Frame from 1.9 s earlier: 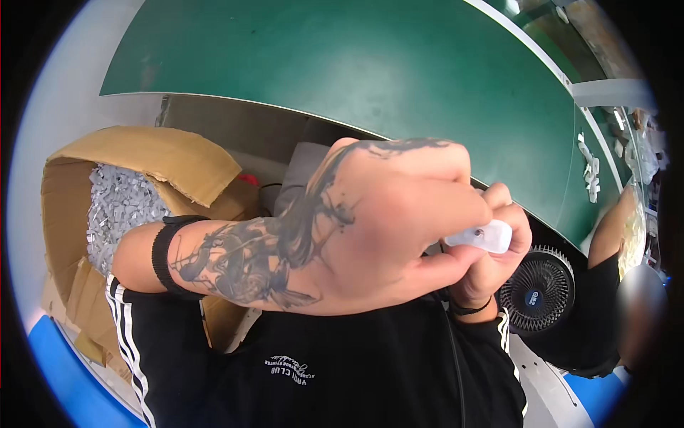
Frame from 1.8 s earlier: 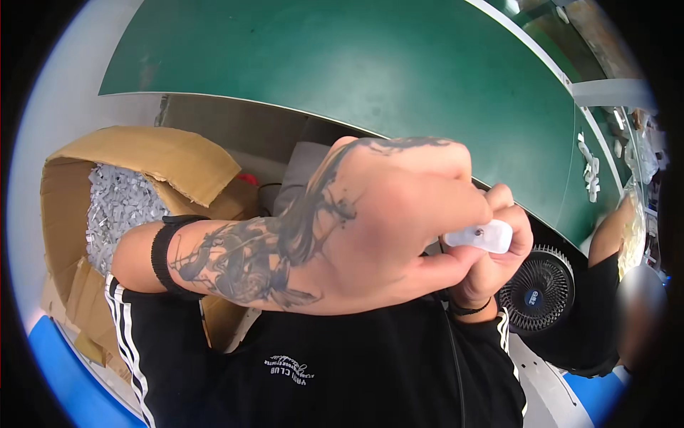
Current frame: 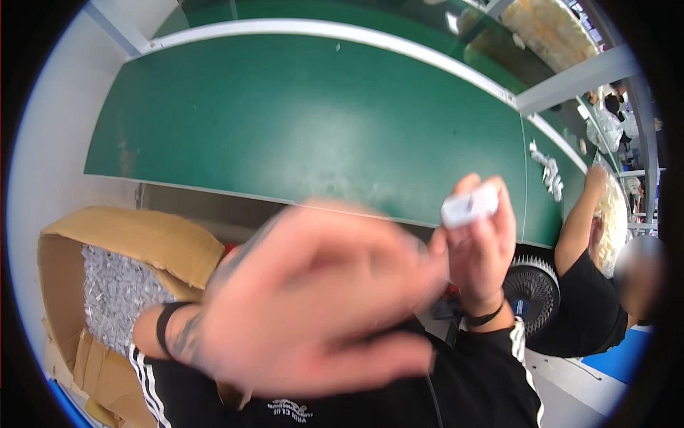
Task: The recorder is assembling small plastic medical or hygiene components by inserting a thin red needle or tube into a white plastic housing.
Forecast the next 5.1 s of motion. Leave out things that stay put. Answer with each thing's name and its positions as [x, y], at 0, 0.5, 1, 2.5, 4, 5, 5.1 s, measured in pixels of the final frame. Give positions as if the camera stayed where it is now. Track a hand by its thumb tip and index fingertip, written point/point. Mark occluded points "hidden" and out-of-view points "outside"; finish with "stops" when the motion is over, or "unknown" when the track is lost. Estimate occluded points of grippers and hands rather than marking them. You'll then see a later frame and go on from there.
white plastic housing with red wire: [470, 207] [483, 33] hidden hidden hidden hidden hidden
white plastic housing with red wire: hidden hidden hidden [282, 306] [413, 278] [410, 281] [419, 286]
left hand: [398, 356]/[413, 308] [46, 298]/[42, 279] [118, 296]/[113, 293] [264, 326]/[204, 255] [388, 305]/[398, 261] [382, 303]/[392, 266] [386, 313]/[395, 277]
right hand: [476, 199]/[471, 192] [487, 58]/[481, 58] unknown

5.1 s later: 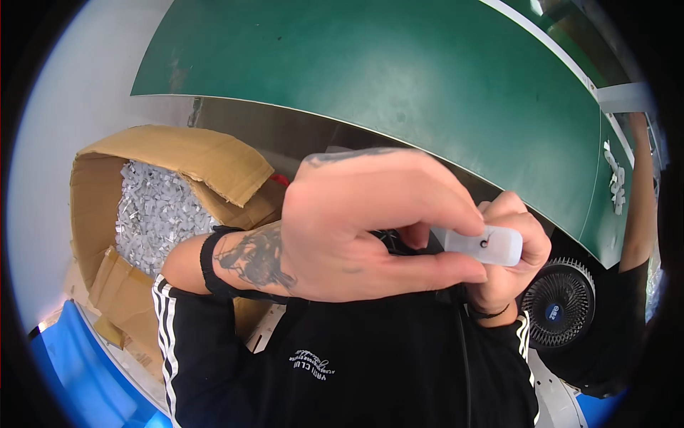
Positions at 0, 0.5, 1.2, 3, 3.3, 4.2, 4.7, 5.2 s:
white plastic housing with red wire: hidden hidden hidden hidden hidden [361, 198] [437, 187] [448, 201]
left hand: [442, 266]/[465, 222] [438, 255]/[468, 224] [444, 251]/[472, 214] [148, 237]/[146, 228] [142, 246]/[143, 238] [341, 264]/[314, 211] [381, 202]/[381, 183] [425, 276]/[447, 214]
right hand: [456, 247]/[473, 232] [460, 239]/[476, 226] [461, 232]/[477, 225] unknown

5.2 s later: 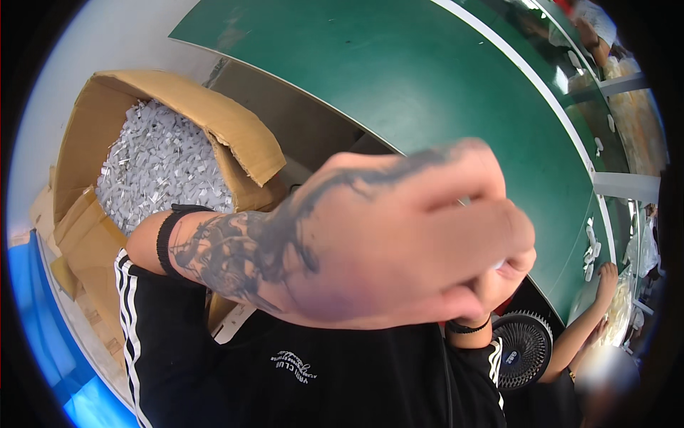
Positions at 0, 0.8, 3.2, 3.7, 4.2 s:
white plastic housing with red wire: [480, 234] [490, 255] hidden hidden hidden
white plastic housing with red wire: hidden hidden hidden [216, 209] [423, 257]
left hand: [461, 288]/[501, 240] [477, 256]/[503, 238] [160, 223]/[163, 210] [199, 229]/[207, 188] [355, 242]/[405, 257]
right hand: [463, 235]/[468, 223] [473, 256]/[482, 244] [588, 227]/[594, 178] [364, 245]/[346, 192] [422, 274]/[408, 225]

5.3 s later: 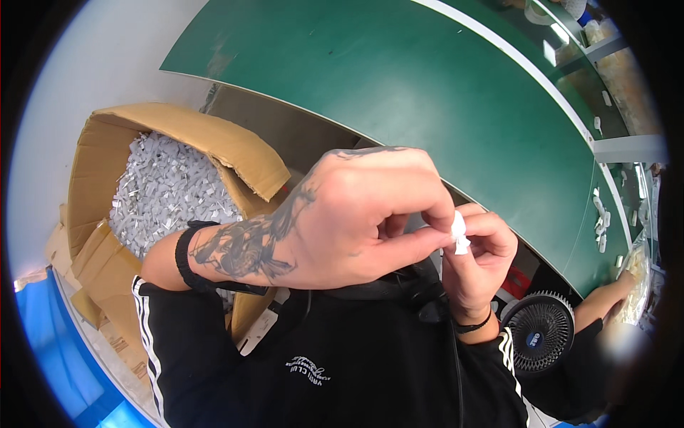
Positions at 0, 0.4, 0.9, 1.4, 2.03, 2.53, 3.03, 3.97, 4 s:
white plastic housing with red wire: [458, 231] [472, 234] [473, 249] [476, 253] [505, 169] [548, 66] hidden hidden hidden
left hand: [429, 239]/[438, 226] [453, 264]/[470, 227] [459, 254]/[475, 224] [463, 254]/[479, 233] [436, 291]/[501, 176] [55, 281]/[47, 264] [156, 189]/[153, 187] [131, 169]/[130, 169] [130, 166]/[130, 165]
right hand: [446, 242]/[453, 225] [455, 245]/[468, 233] [461, 247]/[469, 234] [461, 258]/[470, 248] [508, 179]/[508, 169] [562, 89]/[561, 90] [602, 191]/[592, 167] [549, 232]/[536, 202] [539, 229]/[527, 199]

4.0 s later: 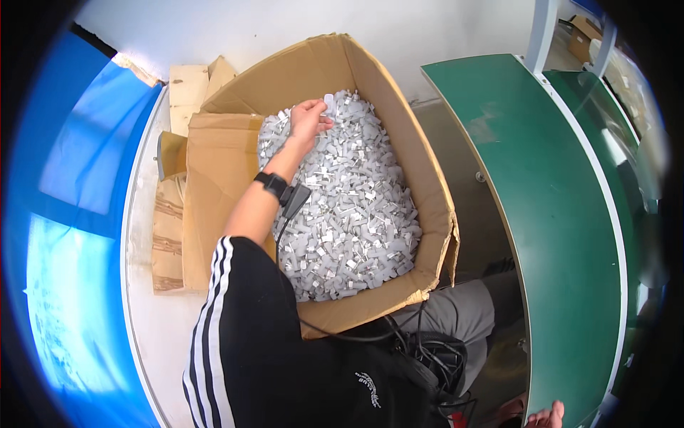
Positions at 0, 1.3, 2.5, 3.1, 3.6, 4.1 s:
white plastic housing with red wire: hidden hidden [481, 299] [556, 352] [563, 371] [537, 393]
left hand: [326, 106]/[325, 105] [383, 202]/[378, 195] [450, 273]/[468, 272] [533, 358]/[560, 342] [576, 367]/[572, 366] [549, 384]/[531, 387]
right hand: [548, 427]/[558, 406] [510, 392]/[517, 371] [467, 324]/[498, 279] [549, 359]/[567, 339] [552, 389]/[581, 376] [531, 412]/[545, 410]

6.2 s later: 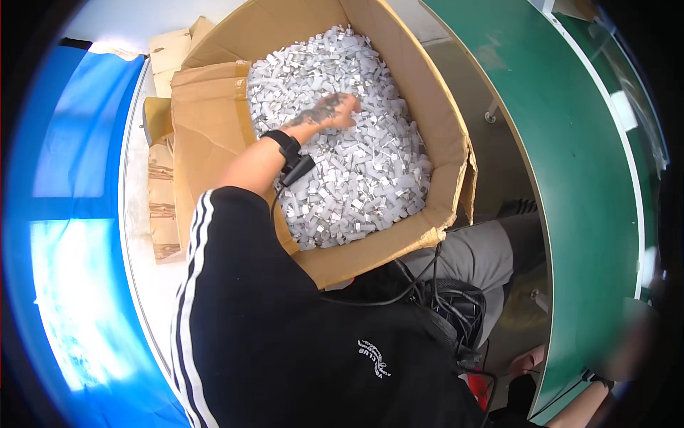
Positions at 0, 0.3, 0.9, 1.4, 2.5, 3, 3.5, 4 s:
white plastic housing with red wire: hidden hidden [484, 221] [555, 335] [549, 354] [552, 366] [550, 383] [548, 379]
left hand: [359, 125]/[356, 115] [368, 123]/[360, 115] [433, 185]/[434, 181] [538, 336]/[589, 293] [545, 343]/[557, 334] [540, 367]/[566, 354] [543, 370]/[564, 371] [540, 365]/[561, 363]
right hand: [640, 320]/[640, 313] [636, 333]/[641, 320] [569, 293]/[543, 267] [566, 325]/[556, 315] [542, 346]/[553, 349] [543, 356]/[549, 356] [542, 371]/[548, 364] [539, 362]/[545, 361]

